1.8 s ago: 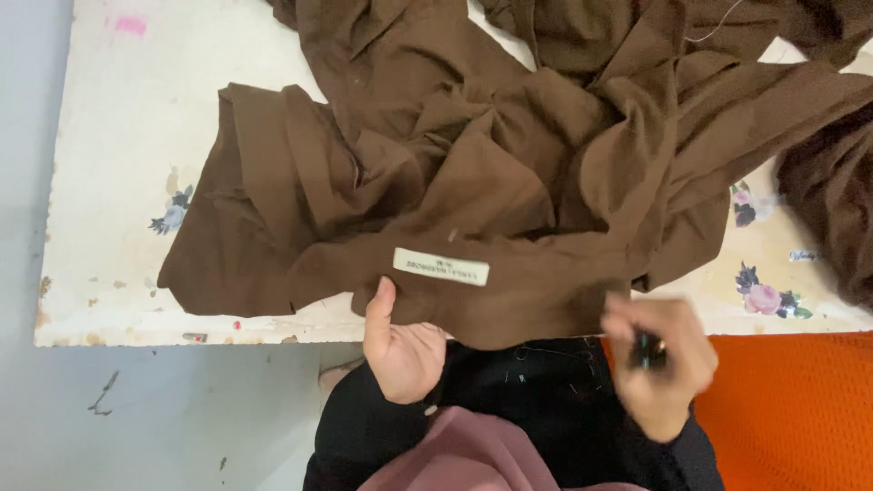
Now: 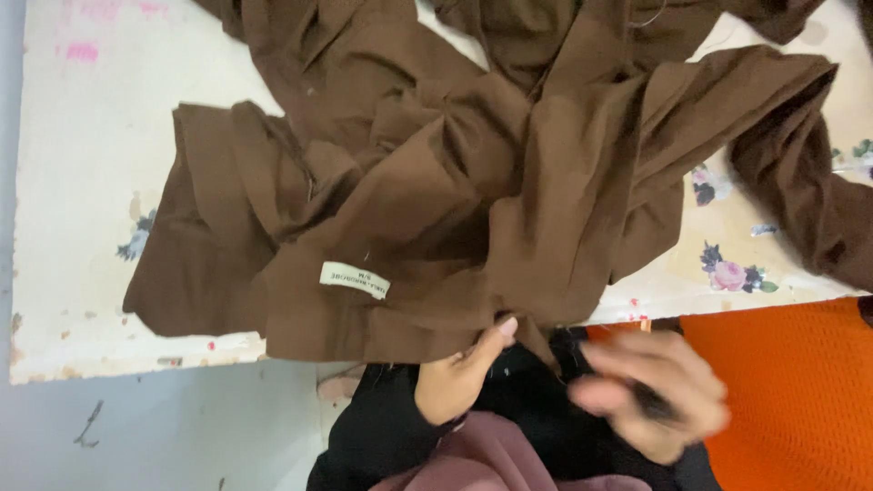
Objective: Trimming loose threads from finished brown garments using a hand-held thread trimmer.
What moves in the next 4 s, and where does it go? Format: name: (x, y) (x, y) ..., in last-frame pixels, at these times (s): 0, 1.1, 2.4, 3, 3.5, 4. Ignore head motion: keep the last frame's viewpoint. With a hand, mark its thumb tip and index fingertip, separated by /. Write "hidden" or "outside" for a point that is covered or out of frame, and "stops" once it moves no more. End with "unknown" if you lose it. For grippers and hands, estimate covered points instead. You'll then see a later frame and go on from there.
brown shirt with white label: (423, 211) (423, 221) (422, 222) (430, 237) (447, 257) outside
black thread trimmer: (638, 394) (647, 350) (659, 377) (697, 376) hidden hidden
left hand: (511, 324)/(509, 315) (509, 348)/(504, 343) (525, 359)/(531, 363) (397, 283)/(423, 248) (318, 272)/(370, 274) outside
right hand: (592, 382)/(601, 360) (598, 352)/(622, 332) (616, 356)/(631, 335) (671, 370)/(622, 337) outside unknown

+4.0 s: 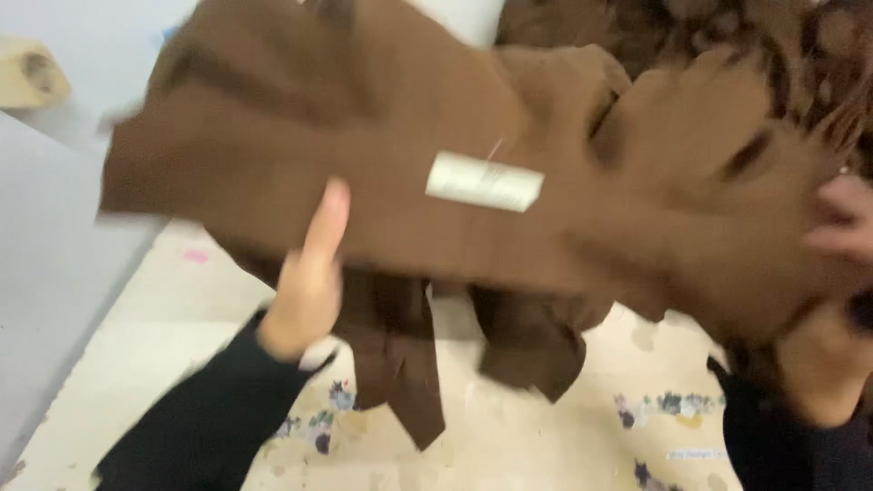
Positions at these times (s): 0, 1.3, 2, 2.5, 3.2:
brown shirt with white label: (450, 177) (451, 292) (460, 292) (474, 288) (474, 288)
black thread trimmer: hidden (611, 341) (654, 353) (661, 347) (661, 340)
left hand: (336, 231)/(345, 189) (558, 308)/(563, 286) (582, 316)/(581, 300) (589, 320)/(585, 331) (585, 319)/(584, 331)

